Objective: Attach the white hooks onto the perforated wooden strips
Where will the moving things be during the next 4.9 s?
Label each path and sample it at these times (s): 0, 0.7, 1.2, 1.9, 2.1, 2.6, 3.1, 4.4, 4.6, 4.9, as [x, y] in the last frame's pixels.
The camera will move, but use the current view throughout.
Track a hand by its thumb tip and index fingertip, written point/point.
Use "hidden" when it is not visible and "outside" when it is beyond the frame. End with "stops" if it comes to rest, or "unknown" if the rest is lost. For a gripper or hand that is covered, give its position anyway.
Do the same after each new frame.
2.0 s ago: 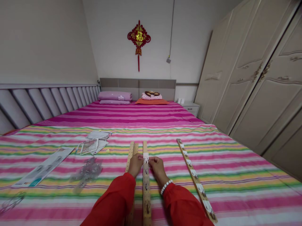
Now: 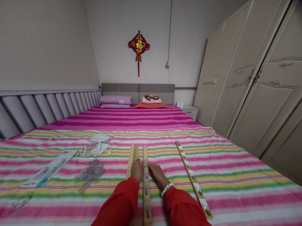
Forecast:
perforated wooden strip with clear hooks: [146, 186] [148, 193] [148, 193] [147, 194] [148, 195] [148, 194] [148, 197] stops
clear adhesive hook: [146, 165] [146, 185] stops
clear adhesive hook: hidden hidden hidden [98, 169] [98, 173] [102, 176] [138, 183] [140, 188] [142, 187] [145, 186]
left hand: [142, 165]/[142, 160] [131, 180]/[135, 177] unknown
right hand: [148, 161]/[150, 171] [150, 179]/[151, 190] [152, 179]/[153, 189] [152, 179]/[151, 189] [152, 179]/[151, 189] [154, 179]/[152, 185] [146, 183]/[144, 192] [146, 201]/[136, 195] [149, 203]/[140, 196] [151, 187]/[150, 188]

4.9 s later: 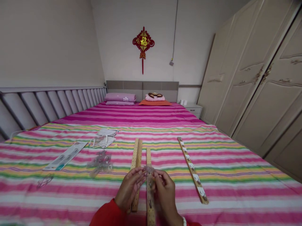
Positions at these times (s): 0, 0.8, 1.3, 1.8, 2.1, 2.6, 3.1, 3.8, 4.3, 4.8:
clear adhesive hook: [148, 172] [149, 166] [148, 155] [147, 158] [149, 156] [149, 159] stops
left hand: [143, 171]/[142, 169] [149, 166]/[149, 166] [150, 157]/[146, 152] [148, 157]/[148, 157] [148, 155]/[147, 155] [146, 159]/[147, 158] [145, 160]/[147, 159] [147, 160]/[151, 161] [146, 160]/[148, 158] [146, 161]/[147, 156]
right hand: [154, 173]/[152, 173] [154, 164]/[154, 167] [151, 156]/[152, 157] [150, 155]/[149, 154] [152, 152]/[153, 153] [151, 156]/[152, 157] [151, 157]/[151, 158] [151, 158]/[150, 155] [150, 159]/[147, 157] [152, 157]/[150, 153]

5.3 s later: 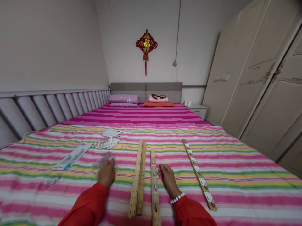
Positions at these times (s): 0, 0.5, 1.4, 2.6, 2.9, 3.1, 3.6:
clear adhesive hook: [112, 161] [115, 168] [147, 181] [153, 152] stops
left hand: [112, 167]/[115, 162] [116, 167]/[116, 169] [142, 178]/[144, 182] [152, 151]/[151, 150] [150, 152]/[151, 151] [149, 153]/[151, 152] [152, 154]/[154, 157]
right hand: [160, 164]/[159, 166] [161, 166]/[160, 168] [152, 178]/[151, 178] [155, 153]/[156, 155] [155, 154]/[156, 156] [156, 154]/[156, 156] [154, 154]/[153, 151]

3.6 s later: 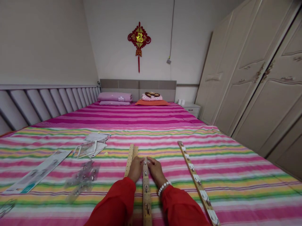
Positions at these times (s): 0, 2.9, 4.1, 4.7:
perforated wooden strip with clear hooks: [146, 191] [185, 189] [192, 190] [192, 190]
perforated wooden strip: [135, 152] [135, 152] [135, 152] [133, 192]
clear adhesive hook: [146, 161] [180, 155] stops
left hand: [144, 161]/[147, 165] [112, 197]/[114, 192] [117, 196]/[118, 200] [123, 195]/[123, 201]
right hand: [147, 162]/[146, 158] outside outside [128, 225]/[135, 225]

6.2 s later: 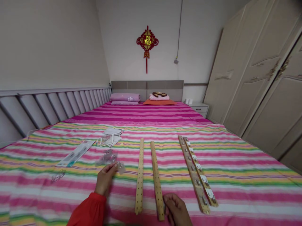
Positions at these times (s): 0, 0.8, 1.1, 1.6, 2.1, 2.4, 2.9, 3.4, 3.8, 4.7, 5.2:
clear adhesive hook: [117, 166] [118, 169] [121, 168] [141, 177] [158, 197] [163, 200] [160, 194] [160, 203] [160, 202] [160, 206] [158, 206]
clear adhesive hook: [121, 169] [121, 168] [128, 169] stops
left hand: [117, 164]/[117, 163] [122, 169]/[118, 171] [123, 167]/[120, 169] [140, 180]/[140, 179] [154, 198]/[161, 199] [160, 205]/[168, 208] [159, 193]/[156, 192] [160, 200]/[157, 200] [158, 200]/[157, 201] [155, 202]/[159, 194] [153, 206]/[158, 194]
right hand: [165, 195]/[164, 201] [166, 194]/[165, 199] [165, 194]/[165, 199] [159, 187]/[157, 189] [161, 194]/[161, 190] [162, 195]/[162, 196] [165, 195]/[163, 198] [164, 201]/[165, 204] [163, 200]/[165, 204] [162, 201]/[165, 209] [159, 204]/[161, 211]

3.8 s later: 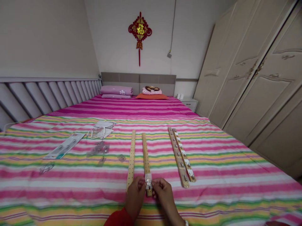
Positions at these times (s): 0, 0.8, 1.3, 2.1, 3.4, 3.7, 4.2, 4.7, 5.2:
clear adhesive hook: [121, 158] [121, 158] [121, 158] [121, 158] [131, 166] [143, 172] [145, 172] [150, 170] [147, 165]
left hand: [146, 181]/[146, 182] [145, 184]/[148, 177] [143, 187]/[148, 177] [140, 186]/[147, 177] [132, 162]/[132, 160] [143, 168]/[143, 167] [146, 170]/[146, 170] [145, 167]/[144, 170] [146, 164]/[146, 164]
right hand: [151, 181]/[152, 184] [150, 181]/[153, 188] [148, 184]/[149, 190] [145, 175]/[150, 188] [146, 173]/[149, 177] [144, 179]/[146, 170] [145, 178]/[146, 166] [153, 171]/[149, 171] [151, 165]/[147, 169]

